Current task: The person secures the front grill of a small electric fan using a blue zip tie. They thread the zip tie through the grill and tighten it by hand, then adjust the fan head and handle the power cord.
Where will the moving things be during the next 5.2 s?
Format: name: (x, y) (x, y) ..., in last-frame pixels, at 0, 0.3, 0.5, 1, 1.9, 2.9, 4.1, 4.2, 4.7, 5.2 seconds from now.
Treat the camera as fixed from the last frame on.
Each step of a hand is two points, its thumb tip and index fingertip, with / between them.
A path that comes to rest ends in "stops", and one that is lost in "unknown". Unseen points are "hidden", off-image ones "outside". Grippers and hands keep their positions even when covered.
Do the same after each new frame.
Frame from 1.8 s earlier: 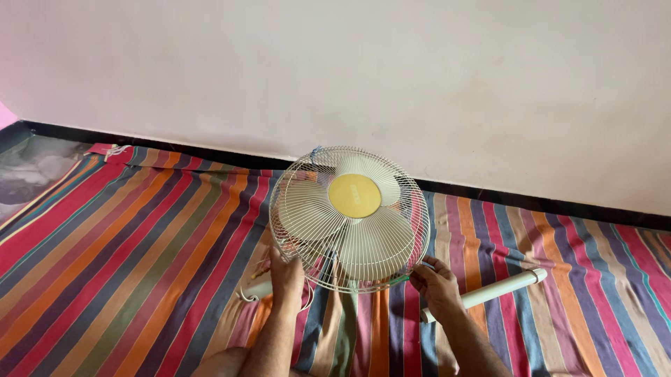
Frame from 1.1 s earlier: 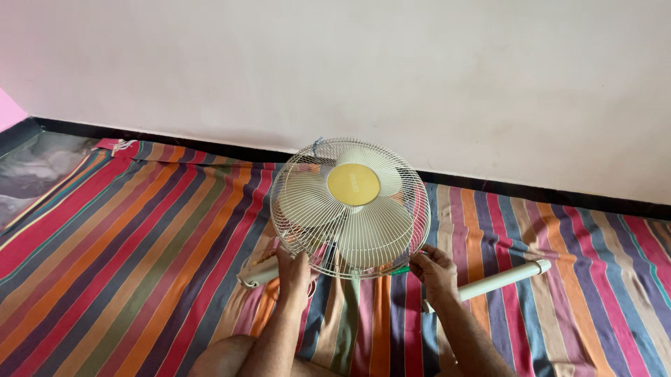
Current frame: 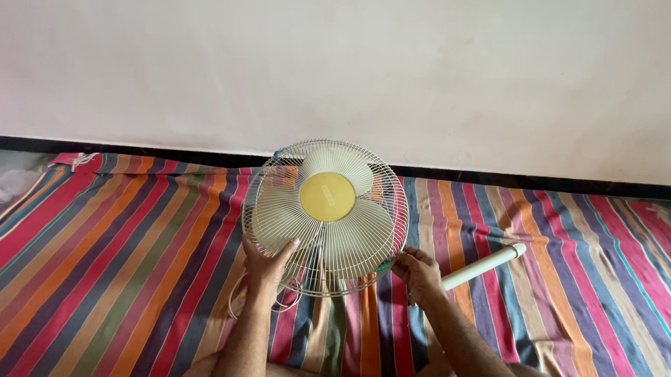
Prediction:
left hand: (297, 242)/(246, 235) (298, 244)/(245, 234) (295, 241)/(246, 230) (270, 262)/(267, 253) (332, 292)/(316, 281) (328, 285)/(319, 279) (327, 281)/(321, 267) (329, 278)/(324, 267) (326, 277)/(320, 266) (326, 276)/(316, 269)
right hand: (402, 253)/(400, 249) (402, 254)/(402, 250) (402, 255)/(402, 251) (403, 256)/(405, 252) (404, 259)/(404, 254) (398, 309)/(394, 302) (414, 270)/(410, 270) (409, 268)/(406, 269) stops

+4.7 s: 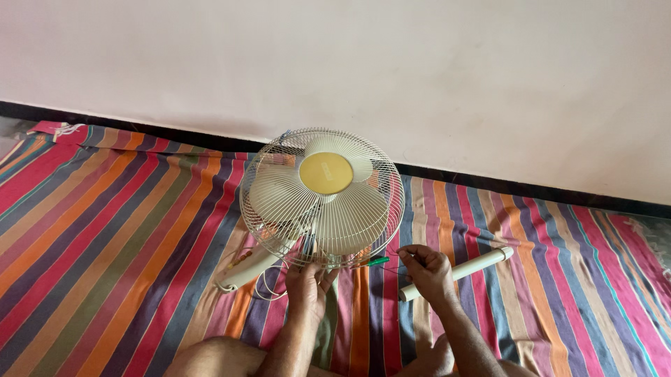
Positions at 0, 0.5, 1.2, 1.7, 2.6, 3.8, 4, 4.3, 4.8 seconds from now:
thin pale tie: (392, 250) (389, 253) (379, 255) (378, 258) (377, 255) (378, 248) (378, 246) (382, 246) (382, 242)
right hand: (401, 252)/(399, 251) (400, 256)/(396, 255) (386, 264)/(381, 257) (379, 260)/(376, 259) (376, 258)/(377, 252) (377, 250)/(377, 245) (376, 249)/(376, 244) (378, 247)/(379, 243) (390, 246)/(384, 233)

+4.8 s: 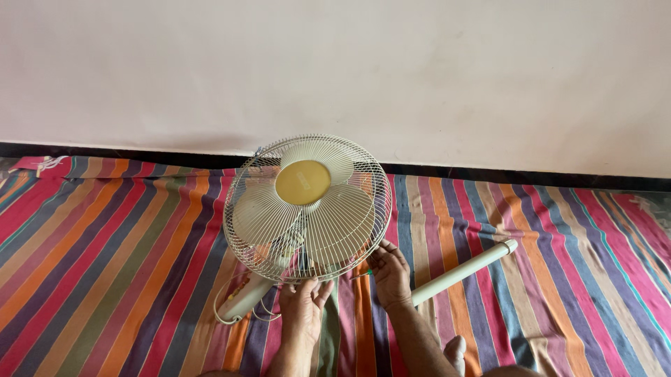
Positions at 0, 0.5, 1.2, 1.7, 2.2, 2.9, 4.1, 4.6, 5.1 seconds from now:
thin pale tie: (376, 248) (375, 249) (382, 245) (378, 248) (401, 258) (370, 268) (364, 257) stops
right hand: (385, 252)/(378, 239) (382, 259)/(381, 247) (385, 252)/(388, 237) (388, 249)/(382, 245) (413, 256)/(401, 254) (381, 272)/(379, 267) (365, 260)/(364, 253) stops

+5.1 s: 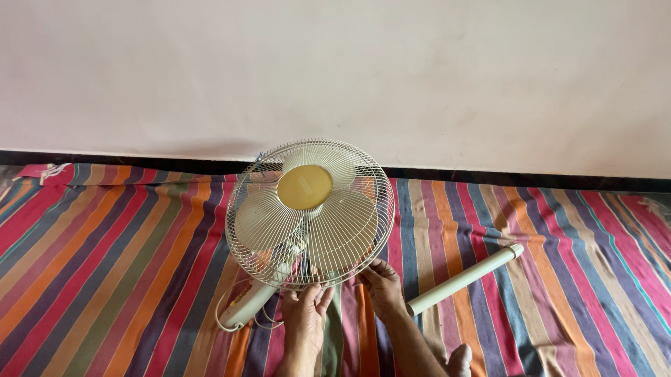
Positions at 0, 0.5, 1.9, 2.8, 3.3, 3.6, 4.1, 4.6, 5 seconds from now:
thin pale tie: (367, 264) (370, 260) (372, 255) (378, 243) (385, 234) (387, 233) stops
left hand: (316, 284)/(309, 278) (319, 281)/(312, 279) (327, 283)/(324, 279) (347, 274)/(345, 262) (348, 256)/(359, 239) (343, 254)/(356, 240) (346, 244)/(351, 238) (341, 244)/(353, 238) (338, 242)/(351, 236)
right hand: (368, 266)/(367, 261) (370, 262)/(371, 252) (376, 251)/(383, 237) (367, 253)/(382, 235) (367, 253)/(377, 239) (366, 252)/(377, 239) (365, 254)/(378, 234) (365, 257)/(381, 231) (373, 253)/(375, 242)

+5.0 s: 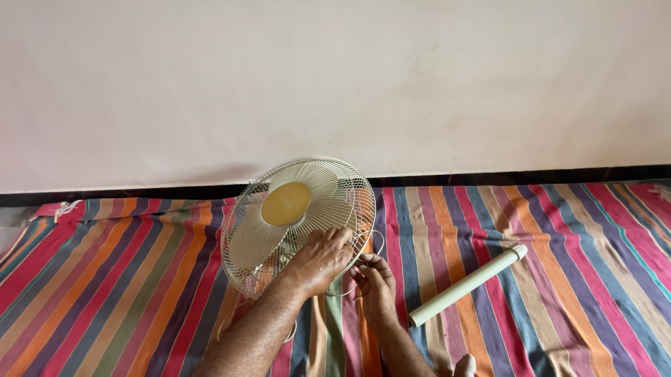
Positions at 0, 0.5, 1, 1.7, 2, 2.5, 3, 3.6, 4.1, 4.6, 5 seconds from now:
left hand: (327, 260)/(339, 253) (331, 259)/(345, 254) (331, 256)/(348, 247) (329, 258)/(346, 249) (329, 258)/(347, 247) (339, 260)/(346, 256) (350, 256)/(348, 253) (344, 255)/(345, 249) (349, 256)/(352, 249) (350, 260)/(352, 250) (354, 264)/(353, 255)
right hand: (365, 268)/(366, 257) (373, 263)/(372, 261) (379, 263)/(372, 260) (351, 274)/(358, 262) (355, 271)/(362, 264) (358, 271)/(367, 265) (356, 274)/(367, 266) (355, 274)/(364, 267) (355, 272)/(362, 264) (356, 272)/(356, 264) (356, 272)/(355, 267)

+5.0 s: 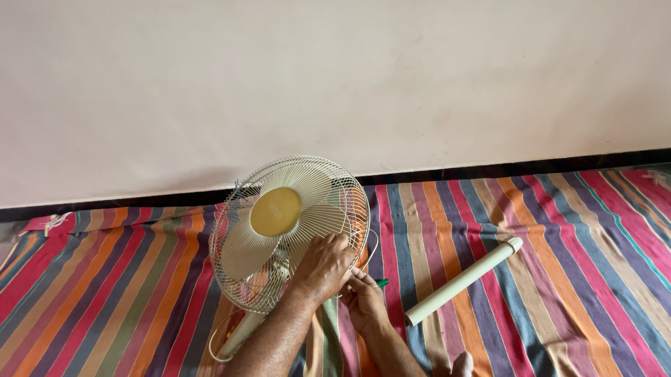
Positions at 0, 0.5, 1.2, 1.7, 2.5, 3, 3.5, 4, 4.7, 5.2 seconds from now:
thin pale tie: (375, 247) (375, 248) (374, 250) (374, 249) (357, 235) (363, 244) (368, 235) (366, 235) (371, 247) (376, 237)
left hand: (348, 267)/(346, 258) (343, 262)/(346, 258) (345, 261)/(342, 254) (351, 267)/(345, 262) (355, 269)/(355, 262) (359, 281)/(359, 278) (362, 272)/(350, 251) (342, 257)/(333, 235) (357, 282)/(347, 250) (344, 285)/(320, 248)
right hand: (351, 274)/(350, 268) (348, 277)/(347, 270) (355, 271)/(352, 269) (359, 272)/(355, 268) (359, 239)/(353, 240) (368, 245)/(362, 246) (379, 243)/(371, 243) (377, 245)/(370, 250) (380, 248)/(375, 249) (390, 238)/(382, 241)

